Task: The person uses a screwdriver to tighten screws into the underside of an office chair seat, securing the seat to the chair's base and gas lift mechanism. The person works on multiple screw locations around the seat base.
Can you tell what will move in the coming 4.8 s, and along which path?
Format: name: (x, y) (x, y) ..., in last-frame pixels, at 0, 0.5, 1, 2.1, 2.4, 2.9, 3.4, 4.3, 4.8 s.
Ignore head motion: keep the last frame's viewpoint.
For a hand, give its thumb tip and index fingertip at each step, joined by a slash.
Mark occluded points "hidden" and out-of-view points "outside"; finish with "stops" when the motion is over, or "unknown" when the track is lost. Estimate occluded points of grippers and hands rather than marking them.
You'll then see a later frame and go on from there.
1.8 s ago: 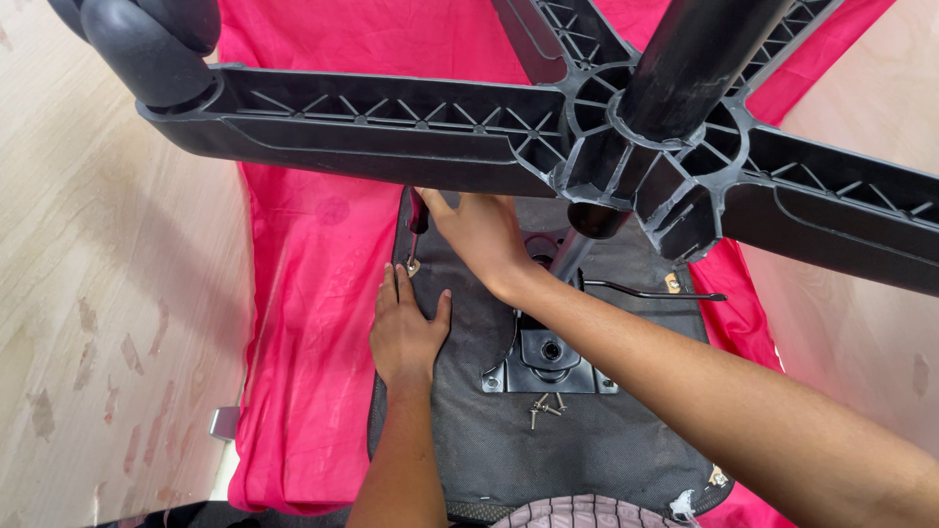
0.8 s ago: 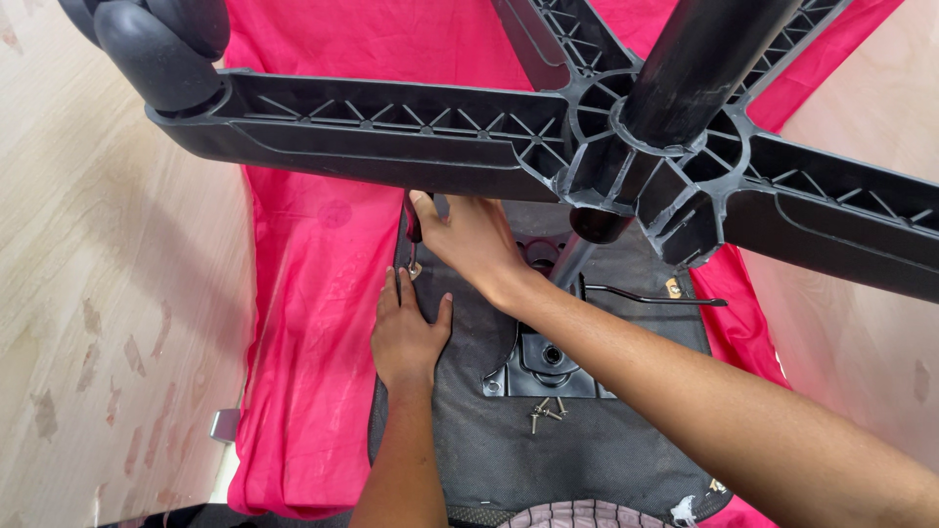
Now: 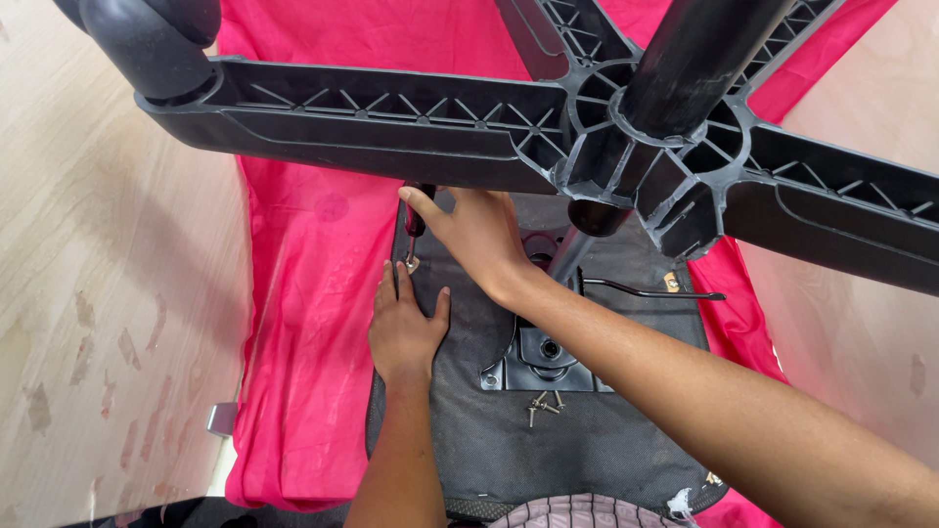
right hand: (405, 198)/(421, 194) (415, 194)/(424, 175) (426, 199)/(433, 182) (428, 193)/(437, 177) (421, 201)/(424, 183) (428, 194)/(431, 168) (416, 208)/(426, 177) (420, 186)/(417, 162) (413, 193)/(421, 184)

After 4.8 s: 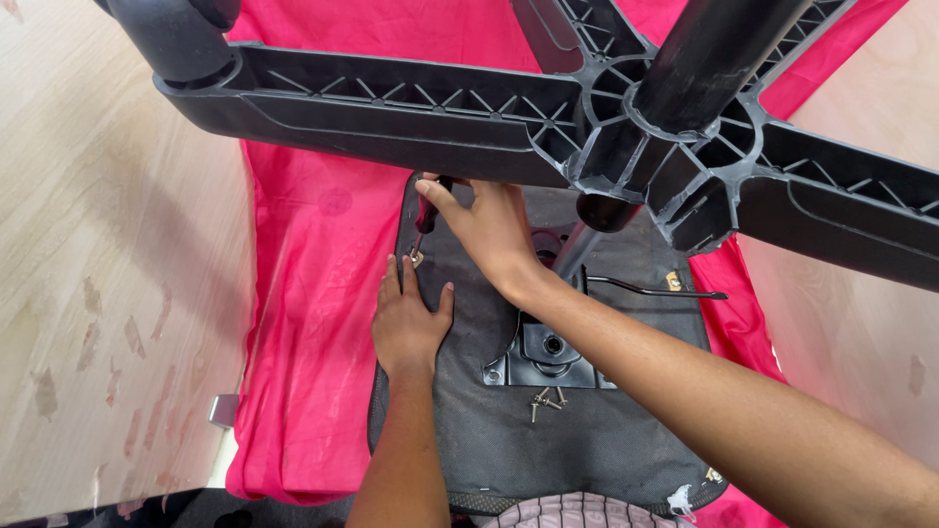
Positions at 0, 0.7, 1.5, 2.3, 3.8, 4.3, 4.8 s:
right hand: (421, 188)/(428, 180) (416, 183)/(430, 172) (419, 186)/(431, 169) (420, 197)/(439, 172) (416, 187)/(423, 167) (425, 184)/(433, 165) (433, 187)/(446, 169)

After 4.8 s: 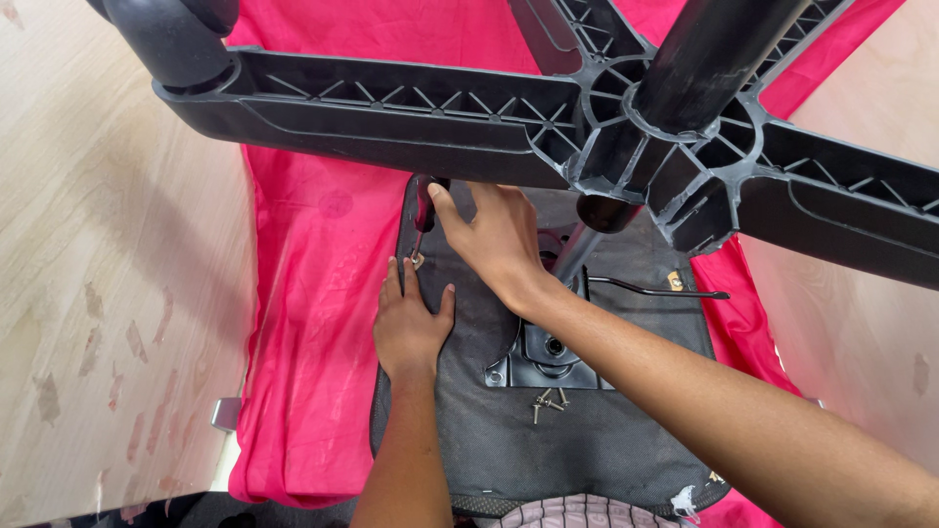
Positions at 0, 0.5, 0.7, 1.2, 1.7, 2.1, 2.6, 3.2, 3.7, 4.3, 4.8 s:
right hand: (431, 188)/(444, 171) (421, 194)/(440, 182) (421, 192)/(437, 171) (421, 194)/(435, 179) (413, 186)/(428, 171) (422, 188)/(433, 172) (421, 187)/(435, 171) (421, 186)/(431, 163) (417, 201)/(435, 182) (412, 203)/(436, 177) (427, 186)/(436, 178)

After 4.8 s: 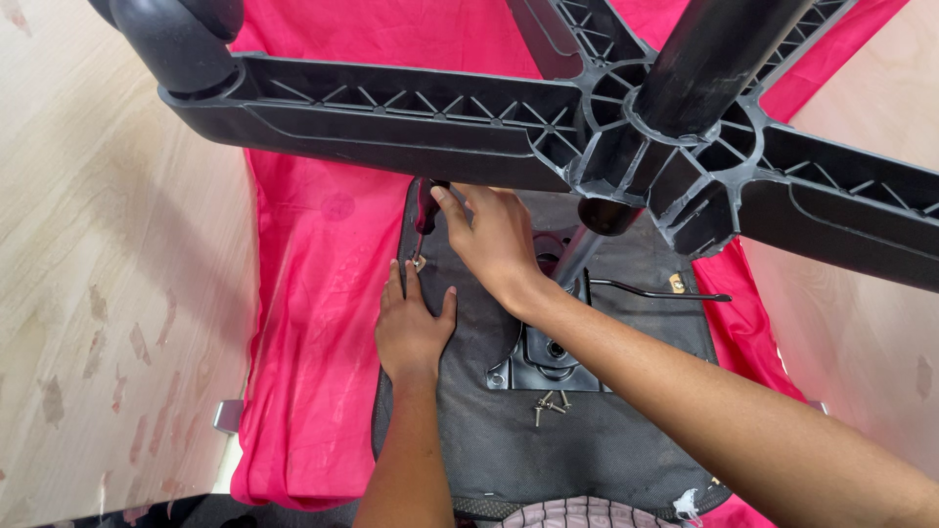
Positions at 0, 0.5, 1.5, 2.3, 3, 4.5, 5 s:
right hand: (430, 189)/(439, 182) (425, 192)/(438, 181) (424, 199)/(448, 186) (437, 188)/(455, 182) (415, 197)/(432, 193) (413, 210)/(434, 179) (419, 205)/(443, 179)

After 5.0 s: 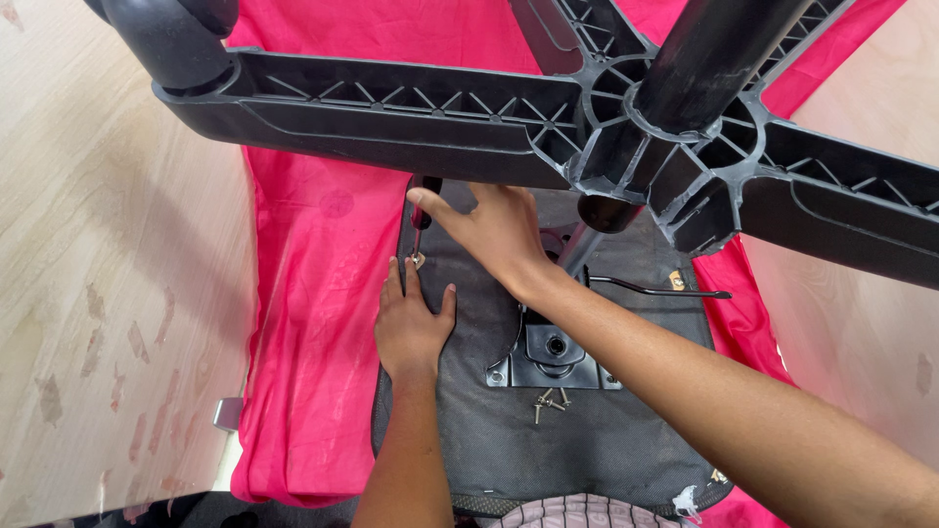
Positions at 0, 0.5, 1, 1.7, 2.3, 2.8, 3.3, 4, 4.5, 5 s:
right hand: (418, 203)/(442, 177) (417, 194)/(440, 183) (444, 180)/(444, 168) (422, 192)/(438, 180) (421, 190)/(433, 181) (427, 193)/(441, 184) (415, 188)/(420, 166) (416, 197)/(432, 184) (420, 195)/(430, 180) (420, 195)/(438, 189)

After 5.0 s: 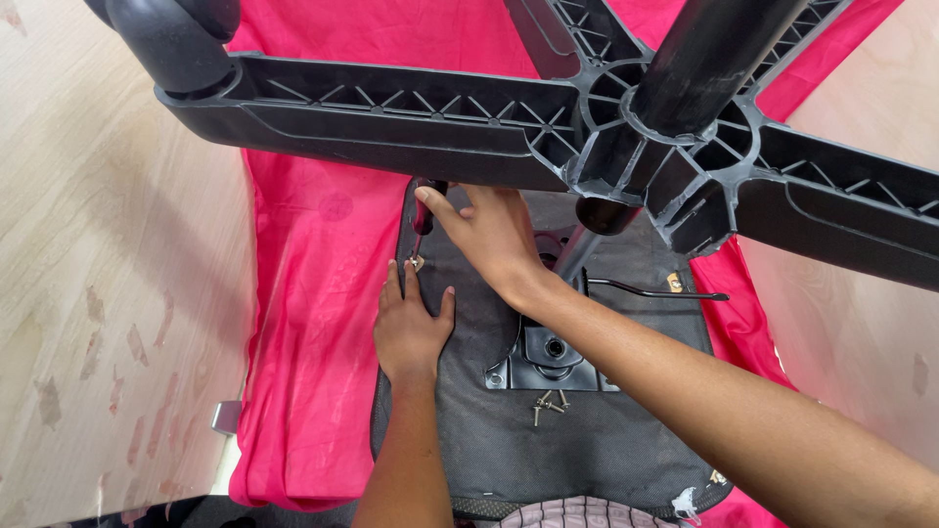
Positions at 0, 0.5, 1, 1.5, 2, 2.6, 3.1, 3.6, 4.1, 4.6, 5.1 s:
right hand: (418, 197)/(436, 190) (419, 191)/(433, 173) (420, 188)/(430, 172) (417, 203)/(427, 183) (418, 201)/(426, 181) (421, 188)/(431, 176) (420, 197)/(435, 192) (410, 201)/(432, 195) (409, 207)/(424, 199) (406, 203)/(420, 180) (412, 189)/(419, 163)

